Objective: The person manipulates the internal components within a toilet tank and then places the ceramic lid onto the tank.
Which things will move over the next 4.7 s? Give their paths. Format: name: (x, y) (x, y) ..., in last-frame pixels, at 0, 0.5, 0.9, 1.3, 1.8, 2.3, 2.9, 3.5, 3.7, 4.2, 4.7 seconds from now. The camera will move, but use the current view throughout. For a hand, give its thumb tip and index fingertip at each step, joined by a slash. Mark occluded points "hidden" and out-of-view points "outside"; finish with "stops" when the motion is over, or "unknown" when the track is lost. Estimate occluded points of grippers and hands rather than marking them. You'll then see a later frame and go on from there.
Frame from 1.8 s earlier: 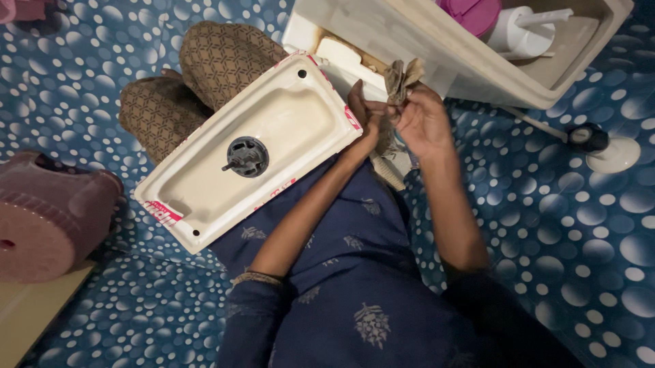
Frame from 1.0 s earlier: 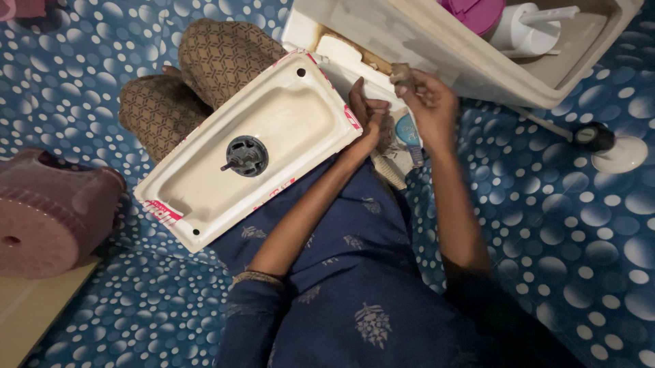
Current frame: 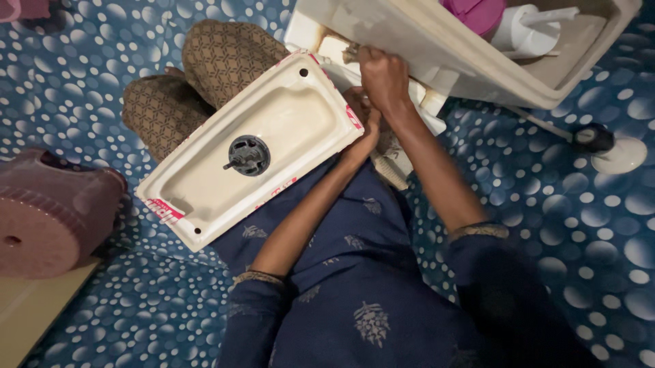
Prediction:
crumpled brown rag: (352, 53) (344, 52) (316, 38) (299, 30) (284, 22) (279, 23) (358, 68) (364, 72) (378, 78) (386, 69) (382, 74)
left hand: (376, 109)/(363, 91) (370, 112)/(355, 85) (392, 165)/(394, 133) (294, 193)/(294, 155) (206, 194)/(194, 165) (169, 201)/(152, 176) (176, 190)/(161, 167) (169, 191)/(152, 168) (138, 191)/(118, 176) (248, 168)/(211, 141) (283, 179)/(273, 158)
right hand: (364, 65)/(365, 59) (358, 59)/(357, 51) (331, 45)/(327, 31) (307, 28)/(314, 26) (284, 20)/(295, 15) (297, 40)/(295, 26) (369, 76)/(362, 65) (374, 81)/(365, 70) (379, 88)/(375, 76) (386, 84)/(379, 68) (383, 88)/(379, 75)

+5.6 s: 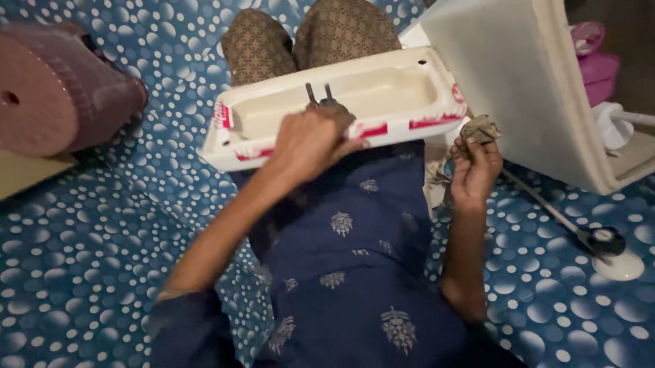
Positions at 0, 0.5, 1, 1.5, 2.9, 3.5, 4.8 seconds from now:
white toilet tank lid with flush button: (333, 109) (325, 75) (324, 61) (322, 45) (327, 44) (311, 63) outside
crumpled brown rag: (480, 130) (480, 131) (477, 131) (474, 122) (442, 108) stops
left hand: (363, 147)/(343, 128) (357, 50)/(347, 35) unknown
right hand: (471, 139)/(476, 128) (474, 139)/(478, 131) (471, 139)/(474, 129) (477, 128)/(481, 121) (424, 39)/outside (410, 65)/(427, 30) outside

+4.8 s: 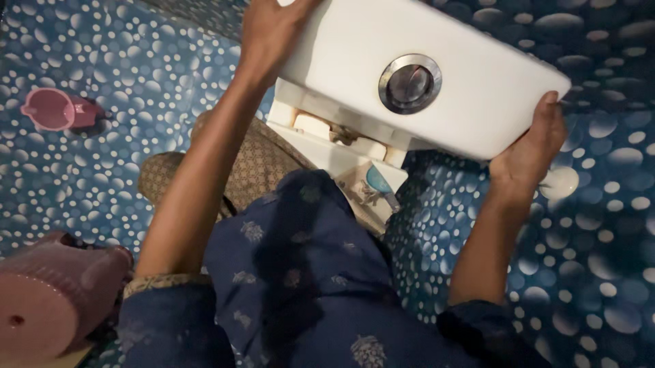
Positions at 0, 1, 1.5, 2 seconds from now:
white toilet tank lid with flush button: (411, 77) (410, 63) (405, 58) (410, 60)
right hand: (557, 99)/(538, 78) (505, 89)/(511, 70) (498, 84)/(493, 67) (498, 93)/(509, 74)

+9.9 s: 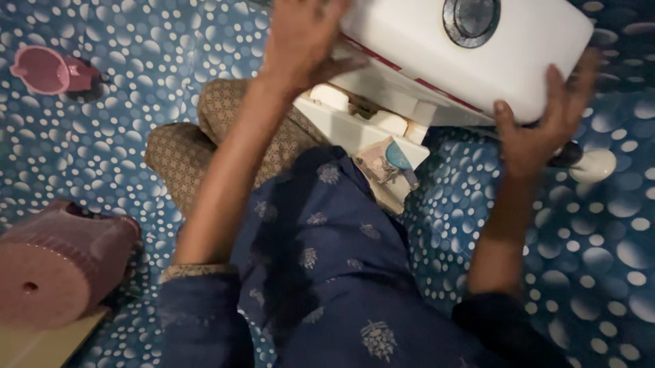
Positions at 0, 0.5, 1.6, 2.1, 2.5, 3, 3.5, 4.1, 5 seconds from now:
right hand: (491, 103)/(554, 63) (422, 57)/(470, 9) (462, 35)/(470, 10) (489, 25)/(476, 20) (565, 25)/outside (527, 59)/(488, 8) (495, 20)/(484, 15) (460, 52)/(476, 24) (478, 19)/(473, 1)

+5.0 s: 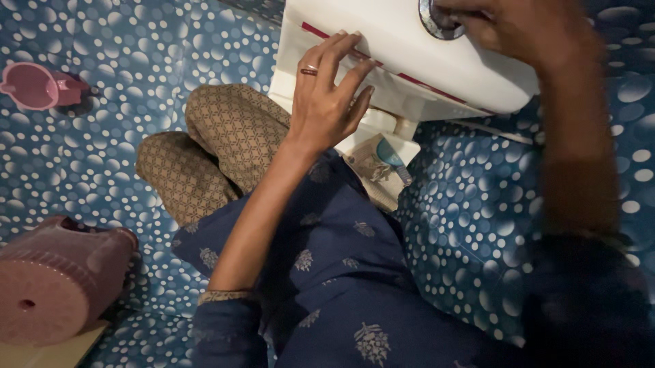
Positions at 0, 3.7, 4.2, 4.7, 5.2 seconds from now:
white toilet tank lid with flush button: (431, 29) (431, 29) (440, 29) (447, 28) (439, 31)
left hand: (368, 89)/(369, 61) (425, 78)/outside unknown
right hand: (462, 19)/(456, 2) (526, 81)/(533, 57) (469, 108)/(521, 56) (480, 114)/(527, 68) (478, 116)/(530, 75)

